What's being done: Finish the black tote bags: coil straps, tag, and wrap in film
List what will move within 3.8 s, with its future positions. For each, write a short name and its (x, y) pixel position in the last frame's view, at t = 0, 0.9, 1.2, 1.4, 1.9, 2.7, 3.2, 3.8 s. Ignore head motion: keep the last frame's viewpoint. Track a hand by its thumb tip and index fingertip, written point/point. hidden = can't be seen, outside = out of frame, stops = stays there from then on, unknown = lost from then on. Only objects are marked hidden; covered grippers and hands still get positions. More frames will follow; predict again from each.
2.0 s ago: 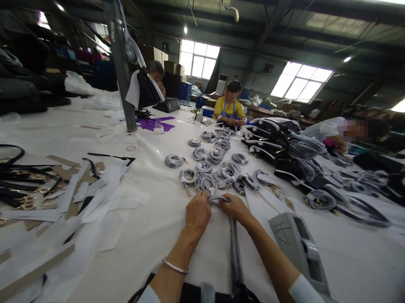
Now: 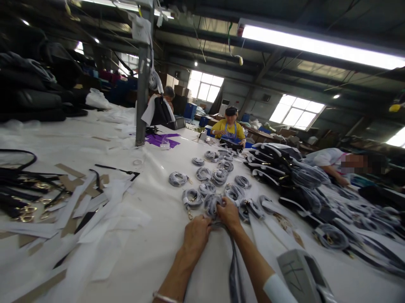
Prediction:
coiled film-wrapped strap: (214, 207) (213, 237) (220, 244) (218, 251) (217, 255) (213, 256) (223, 250) (219, 248)
left hand: (210, 228)/(212, 228) (209, 225)/(210, 226) (209, 226)/(210, 225) (208, 228)/(210, 225) (204, 227)/(208, 224) (206, 226)/(211, 224) (217, 235)/(217, 227) (212, 231)/(218, 225)
right hand: (218, 204)/(218, 201) (221, 231)/(213, 217) (223, 238)/(227, 234) (226, 247)/(222, 230) (215, 260)/(207, 254) (216, 244)/(211, 236) (222, 234)/(221, 228) (218, 234)/(219, 230)

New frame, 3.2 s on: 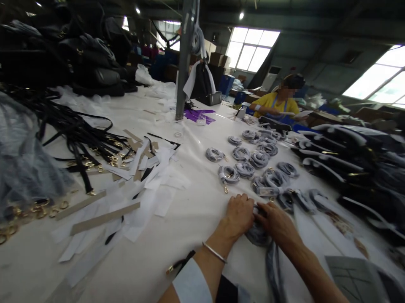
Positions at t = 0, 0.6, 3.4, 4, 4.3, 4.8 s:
black tote bag: (225, 291) outside hidden outside outside outside
coiled film-wrapped strap: (257, 227) (252, 224) hidden (256, 226) (255, 225) (254, 218)
white paper strip: hidden hidden (252, 187) (260, 219) (258, 216) (263, 208)
right hand: (257, 214)/(255, 208) (253, 212)/(253, 209) (240, 193)/(243, 192) (266, 224)/(259, 222) (264, 217)/(258, 212) (268, 217)/(257, 208)

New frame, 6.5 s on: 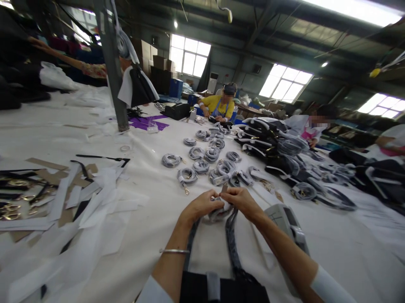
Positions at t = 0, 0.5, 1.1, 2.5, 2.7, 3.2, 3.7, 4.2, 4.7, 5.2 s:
black tote bag: (218, 290) (219, 294) (221, 296) (219, 291) (218, 292) (221, 293) (219, 294) (220, 296) (221, 300) (223, 302)
white paper strip: (222, 196) (223, 204) (215, 197) (218, 196) (219, 196) (224, 197) (225, 206) (222, 205) stops
left hand: (222, 204)/(219, 202) (221, 199)/(216, 199) (219, 197)/(218, 192) (219, 197)/(215, 197) (219, 198)/(216, 198) (222, 204)/(222, 202) (221, 205)/(219, 206) stops
right hand: (220, 195)/(225, 202) (225, 202)/(217, 197) (219, 199)/(216, 192) (218, 196)/(220, 198) (219, 194)/(223, 196) (223, 200)/(222, 197) (221, 201)/(224, 200) (222, 201)/(220, 199) (220, 215)/(216, 197) (225, 207)/(219, 197)

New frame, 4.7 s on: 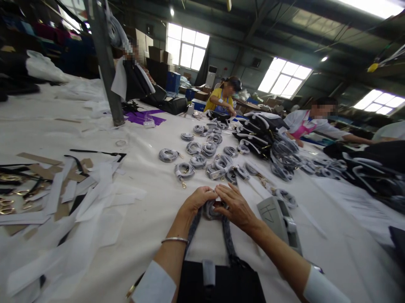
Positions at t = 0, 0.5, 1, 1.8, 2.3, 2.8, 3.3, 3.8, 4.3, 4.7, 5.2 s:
black tote bag: (216, 284) (218, 287) (216, 284) (217, 300) (219, 301) (219, 302) (217, 295) (213, 292) (214, 291) stops
coiled film-wrapped strap: (213, 208) (213, 209) (203, 209) (208, 201) (213, 200) (214, 199) (215, 202) stops
white paper strip: (218, 198) (219, 197) (202, 191) (207, 189) (211, 189) (212, 189) (213, 190) (211, 190) (213, 189) (210, 189) (211, 186)
left hand: (218, 196)/(216, 195) (219, 195)/(215, 196) (205, 195)/(204, 194) (210, 189)/(206, 184) (213, 189)/(210, 184) (214, 189)/(210, 185) (215, 190)/(211, 186) (214, 192)/(212, 188) (213, 190)/(214, 189) (210, 188)/(212, 189) (210, 188)/(208, 187)
right hand: (216, 207)/(213, 190) (222, 200)/(216, 190) (210, 197)/(204, 192) (298, 230)/(297, 230) (309, 249)/(305, 255) (321, 294)/(320, 302) (225, 208)/(231, 199) (212, 191)/(220, 195) (214, 192)/(220, 197) (214, 192)/(210, 185) (215, 191)/(212, 188)

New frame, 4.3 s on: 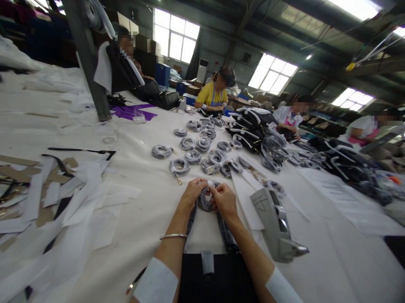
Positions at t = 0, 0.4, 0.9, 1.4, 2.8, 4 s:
black tote bag: (214, 279) (214, 278) (216, 278) (217, 290) outside outside
coiled film-wrapped strap: (208, 198) (207, 198) (209, 198) (210, 197) (217, 207) (217, 207)
white paper strip: (209, 184) (207, 184) (207, 181) (207, 182) (215, 196) (215, 196)
left hand: (209, 185)/(210, 184) (206, 183)/(208, 184) (206, 183)/(204, 182) (203, 183)/(203, 179) outside/(197, 257) outside
right hand: (210, 186)/(216, 191) (210, 187)/(206, 180) (211, 186)/(208, 183) (209, 190)/(206, 179) outside outside

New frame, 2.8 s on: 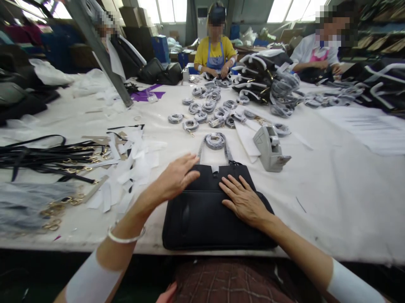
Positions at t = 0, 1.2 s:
black tote bag: (215, 207) (223, 196)
left hand: (199, 172)/(201, 158) (180, 188)/(179, 189)
right hand: (224, 200)/(218, 185) (254, 184)/(258, 192)

